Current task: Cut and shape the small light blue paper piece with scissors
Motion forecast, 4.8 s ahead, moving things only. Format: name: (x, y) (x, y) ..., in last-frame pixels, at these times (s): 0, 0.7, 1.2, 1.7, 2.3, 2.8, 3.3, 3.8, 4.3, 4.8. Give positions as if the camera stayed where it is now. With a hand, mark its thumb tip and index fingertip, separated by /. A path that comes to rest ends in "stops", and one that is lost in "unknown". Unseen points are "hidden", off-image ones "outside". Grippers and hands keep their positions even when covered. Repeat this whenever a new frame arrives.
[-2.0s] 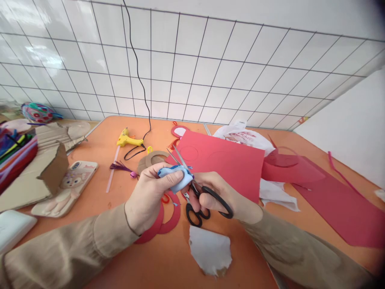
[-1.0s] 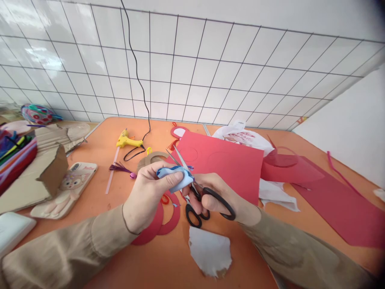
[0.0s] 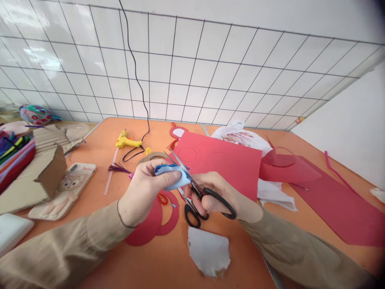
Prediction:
small light blue paper piece: (174, 176) (173, 176) (173, 177) (173, 178) (172, 178) (170, 179) (170, 178) (172, 181) (162, 166) (169, 176)
large black-handled scissors: (198, 187) (200, 188) (200, 188) (200, 188) (199, 188) (199, 189) (199, 189) (201, 189) (206, 185) (200, 190)
left hand: (185, 171)/(181, 178) (184, 175)/(179, 176) (185, 176)/(180, 176) (185, 178)/(180, 178) (185, 179)/(179, 178) (182, 181)/(175, 182) (182, 183)/(177, 186) (184, 183)/(181, 185) (175, 164)/(171, 168) (184, 176)/(179, 178)
right hand: (203, 204)/(189, 198) (203, 209)/(194, 201) (205, 210)/(195, 201) (207, 211)/(196, 202) (203, 213)/(197, 201) (199, 212)/(197, 203) (195, 213)/(196, 204) (210, 214)/(196, 203) (214, 209)/(204, 201) (199, 208)/(192, 199)

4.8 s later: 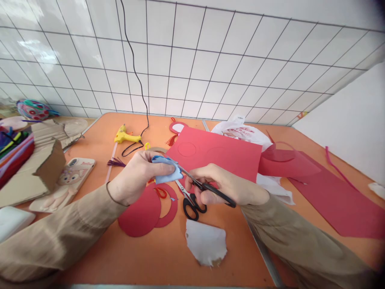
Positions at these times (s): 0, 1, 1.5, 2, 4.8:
small light blue paper piece: (167, 169) (172, 177) (171, 176) (171, 177) (178, 178)
large black-handled scissors: (197, 183) (197, 185) (197, 185) (198, 185) (197, 174)
left hand: (182, 170)/(177, 172) (186, 180)/(184, 178) (185, 181)/(183, 177) (182, 180)/(181, 178) unknown
right hand: (196, 201)/(190, 193) (192, 203)/(196, 196) (191, 202)/(192, 195) (196, 204)/(192, 196) (187, 180)/(180, 166)

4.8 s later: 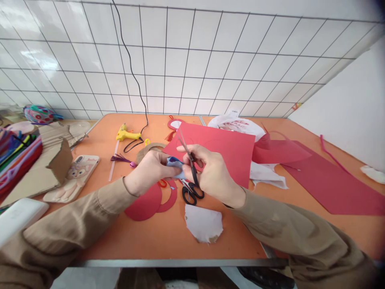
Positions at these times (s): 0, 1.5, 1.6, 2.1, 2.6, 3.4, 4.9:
small light blue paper piece: (176, 165) (179, 159) (179, 159) (179, 158) (182, 163) (179, 161) (180, 167)
large black-handled scissors: (192, 161) (200, 147) (200, 147) (196, 147) (195, 148) (194, 148) (190, 156)
right hand: (184, 167)/(177, 154) (187, 159)/(184, 145) (188, 159)/(184, 145) (180, 164)/(183, 138) (184, 163)/(181, 150) (185, 162)/(184, 152) (185, 170)/(175, 156)

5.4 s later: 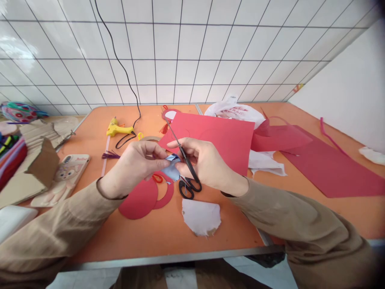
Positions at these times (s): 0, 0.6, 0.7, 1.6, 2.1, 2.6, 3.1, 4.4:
small light blue paper piece: (172, 165) (172, 167) (172, 166) (172, 158) (170, 159) (170, 155) (169, 158) (166, 156)
large black-handled scissors: (183, 152) (183, 151) (183, 150) (187, 145) (189, 143) stops
left hand: (173, 163)/(166, 160) (179, 158)/(170, 164) (178, 156)/(169, 163) (171, 147)/(165, 156) (175, 157)/(169, 157) (175, 155)/(164, 158) (182, 161)/(172, 163) (177, 156)/(172, 156)
right hand: (177, 165)/(167, 153) (177, 165)/(166, 150) (176, 164)/(168, 149) (180, 161)/(170, 141) (178, 164)/(171, 139) (173, 166)/(174, 132) (181, 161)/(173, 138) (179, 159)/(172, 141)

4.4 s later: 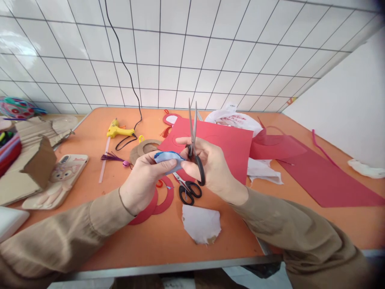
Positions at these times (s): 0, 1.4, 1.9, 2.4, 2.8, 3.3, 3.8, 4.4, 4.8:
small light blue paper piece: (169, 160) (168, 155) (170, 158) (169, 158) (169, 157) (168, 156) (166, 155) (165, 156) (163, 155)
large black-handled scissors: (193, 148) hidden (205, 172) (203, 170) (202, 169) (201, 168) (195, 164) (194, 163) (187, 163)
left hand: (181, 160)/(176, 160) (178, 156)/(176, 154) (180, 159)/(177, 156) (179, 158)/(177, 157) (177, 156)/(176, 157) (178, 156)/(175, 158) (177, 153)/(173, 155) (178, 153)/(170, 156) (176, 150)/(171, 152)

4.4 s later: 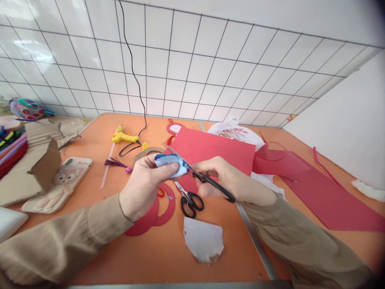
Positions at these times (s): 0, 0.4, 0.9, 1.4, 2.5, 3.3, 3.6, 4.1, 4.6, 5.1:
small light blue paper piece: (172, 165) (170, 164) (169, 165) (169, 165) (171, 163) (176, 173) (176, 173) (176, 174) stops
large black-handled scissors: (200, 175) (194, 174) (191, 175) (190, 175) (200, 171) (208, 184) (207, 183) (207, 183) (208, 183) (209, 185)
left hand: (185, 164)/(177, 166) (184, 161)/(178, 162) (183, 160)/(173, 168) (182, 161)/(172, 167) (181, 163)/(175, 163) (185, 177)/(186, 176) (185, 177)/(187, 176) (185, 177)/(188, 178) (184, 177)/(186, 179) (185, 180)/(184, 183)
right hand: (193, 194)/(202, 189) (190, 191)/(192, 187) (188, 192)/(180, 183) (186, 191)/(183, 185) (203, 189)/(192, 182) (204, 206)/(198, 198) (201, 206)/(196, 196) (198, 204)/(198, 195) (200, 206)/(198, 194) (202, 210)/(207, 197)

